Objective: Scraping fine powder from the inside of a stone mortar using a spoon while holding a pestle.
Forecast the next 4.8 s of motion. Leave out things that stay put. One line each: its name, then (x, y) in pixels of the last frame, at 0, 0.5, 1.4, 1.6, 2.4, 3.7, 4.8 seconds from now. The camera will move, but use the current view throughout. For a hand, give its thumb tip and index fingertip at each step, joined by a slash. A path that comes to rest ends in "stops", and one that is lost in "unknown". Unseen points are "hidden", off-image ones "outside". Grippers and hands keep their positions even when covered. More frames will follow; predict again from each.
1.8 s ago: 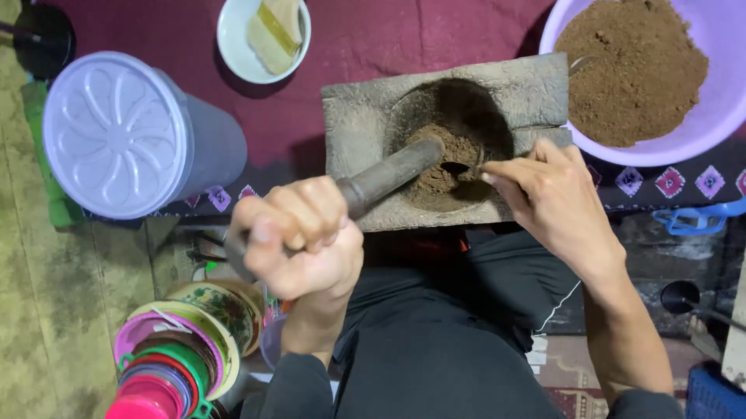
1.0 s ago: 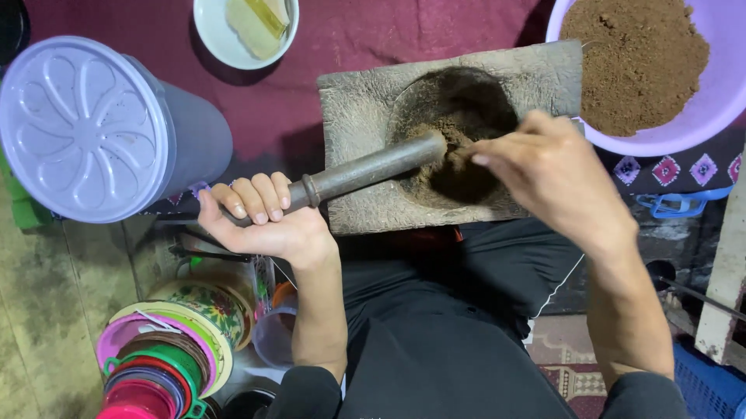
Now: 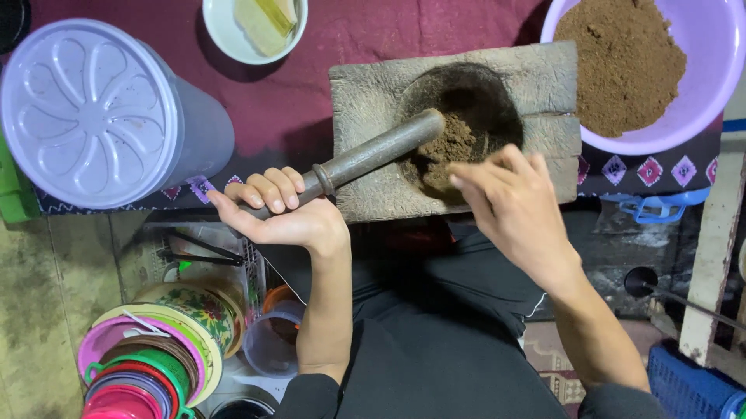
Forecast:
metal spoon: (452, 176) (500, 140) (476, 167) (470, 144) (472, 149) (471, 166) (465, 128)
left hand: (210, 199)/(261, 207) (208, 197)/(262, 203) (203, 196)/(258, 198) (198, 196)/(256, 196) (194, 204)/(253, 191) stops
right hand: (456, 181)/(451, 171) (526, 136)/(514, 137) (485, 164)/(474, 165) (483, 152)/(473, 156) (478, 161)/(471, 145) (479, 184)/(473, 162) (474, 138)/(467, 131)

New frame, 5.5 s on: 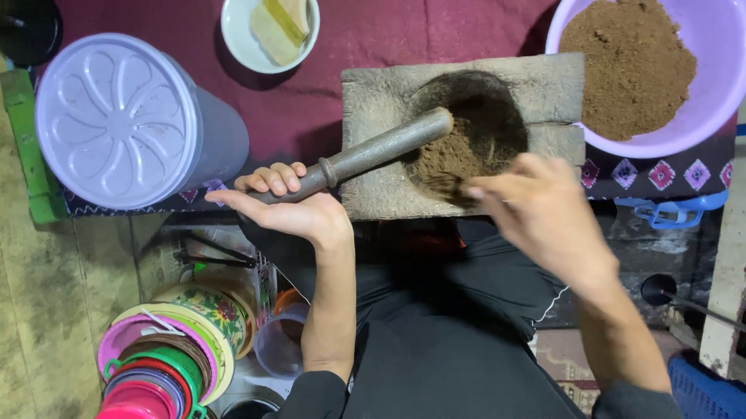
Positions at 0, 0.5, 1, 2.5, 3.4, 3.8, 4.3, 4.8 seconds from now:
metal spoon: (467, 189) (480, 124) (488, 176) (508, 169) (532, 136) (534, 141) (493, 146) (514, 135)
left hand: (207, 204)/(259, 192) (208, 204)/(259, 193) (209, 204)/(262, 192) (238, 155)/(270, 177) (235, 155)/(268, 176) (233, 152)/(268, 175) (231, 155)/(272, 179) (232, 161)/(272, 182)
right hand: (476, 199)/(469, 185) (483, 127)/(476, 119) (493, 185)/(483, 170) (514, 180)/(503, 174) (555, 135)/(528, 142) (564, 135)/(537, 150) (509, 148)/(487, 157) (524, 134)/(516, 130)

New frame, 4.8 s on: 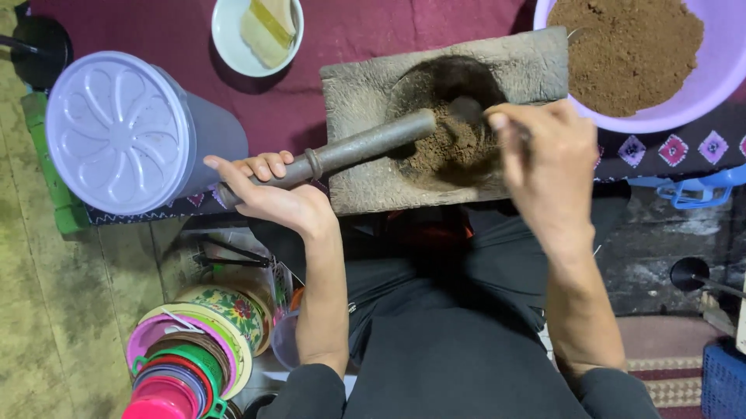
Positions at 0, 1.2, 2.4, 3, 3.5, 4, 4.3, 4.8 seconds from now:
dark gray pestle: (331, 157) (408, 173) (433, 161) (405, 157) (423, 136) (422, 157) (405, 174) (426, 137)
metal spoon: (490, 118) (469, 125) (504, 95) (476, 172) (472, 155) (495, 94) (474, 117) (494, 163)
left hand: (209, 164)/(252, 182) (359, 178)/(365, 208) (426, 149)/(429, 183) (374, 175)/(365, 199) (393, 109)/(399, 147) (415, 149)/(417, 184) (387, 165)/(387, 200) (399, 134)/(402, 167)
right hand: (498, 116)/(492, 113) (475, 138)/(470, 119) (507, 96)/(506, 83) (485, 193)/(477, 167) (477, 167)/(472, 144) (505, 102)/(502, 89) (472, 128)/(469, 110) (499, 182)/(492, 160)

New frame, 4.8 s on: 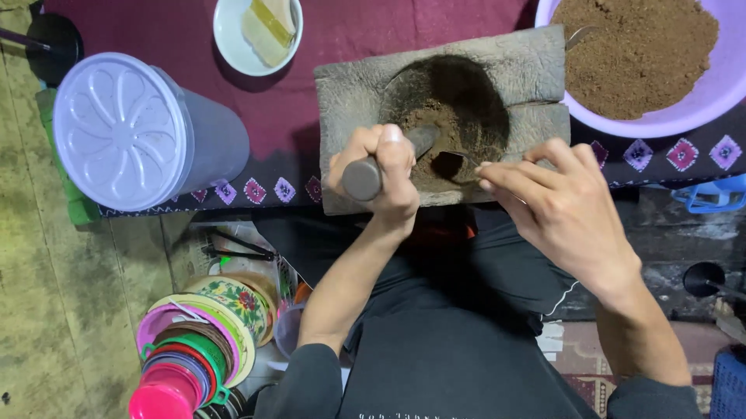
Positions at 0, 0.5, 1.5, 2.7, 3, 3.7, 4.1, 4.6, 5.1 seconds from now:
dark gray pestle: (408, 148) (388, 160) (355, 186) (400, 169) (386, 191) (384, 166) (345, 199) (380, 182) (384, 158)
metal spoon: (480, 173) (476, 139) (470, 153) (488, 86) (477, 121) (454, 189) (478, 136) (460, 138) (474, 163)
left hand: (382, 145)/(385, 176) (368, 136)/(367, 181) (335, 211)/(330, 245) (394, 172)/(400, 195) (369, 191)/(370, 219) (370, 152)/(379, 182) (332, 217)/(319, 254) (370, 186)/(380, 208) (372, 166)/(388, 182)
right hand: (485, 192)/(479, 170) (479, 147)/(476, 131) (479, 169)/(470, 150) (490, 98)/(492, 90) (473, 132)/(476, 119) (465, 197)/(461, 182) (487, 147)/(487, 128) (460, 138)/(460, 135) (487, 176)/(479, 156)

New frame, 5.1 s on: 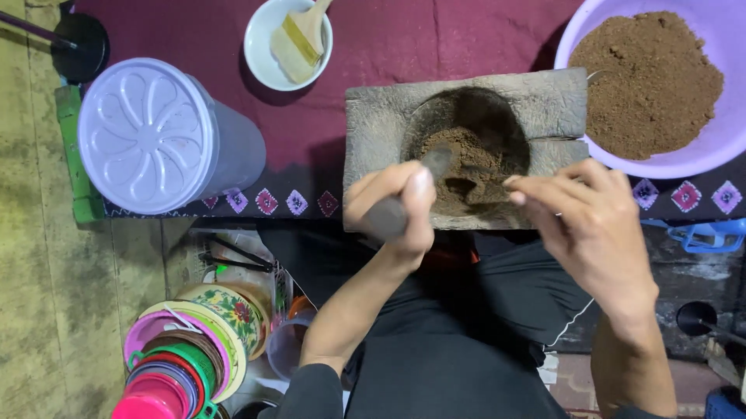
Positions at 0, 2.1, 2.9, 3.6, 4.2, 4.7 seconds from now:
dark gray pestle: (420, 178) (415, 183) (391, 203) (385, 208) (359, 210) (341, 207)
metal spoon: (501, 189) (510, 178) (470, 208) (455, 179) (500, 177) (442, 189)
left hand: (408, 185)/(420, 201) (393, 175)/(393, 207) (290, 234)/(318, 257) (279, 247)/(306, 267) (277, 234)/(300, 260) (271, 219)/(285, 248)
right hand: (513, 202)/(507, 182) (512, 176)/(525, 168) (477, 201)/(477, 198) (456, 184)/(462, 190) (488, 186)/(499, 178) (452, 193)/(458, 186)

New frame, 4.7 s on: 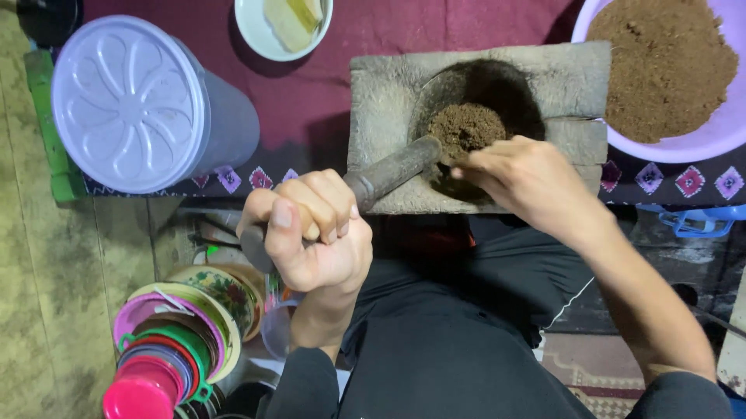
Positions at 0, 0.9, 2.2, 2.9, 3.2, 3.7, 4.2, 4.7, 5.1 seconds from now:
dark gray pestle: (361, 189) (485, 161) (439, 187) (440, 199) (420, 180) (457, 179) (464, 164) (445, 175) (447, 176)
metal spoon: (457, 170) (573, 123) (516, 141) (528, 121) (515, 146) (502, 125) (535, 116) (502, 129) (502, 96)
left hand: (285, 201)/(299, 233) (469, 141)/(462, 178) (419, 218)/(411, 225) (423, 209)/(414, 238) (370, 202)/(357, 221) (464, 172)/(442, 210) (474, 160)/(448, 202) (421, 189)/(402, 235) (442, 186)/(434, 210)
right hand: (468, 174)/(473, 167) (580, 139)/(571, 119) (521, 145)/(511, 136) (527, 131)/(526, 117) (520, 152)/(514, 140) (505, 121)/(499, 116) (542, 128)/(535, 125) (509, 138)/(498, 132) (516, 109)/(505, 101)

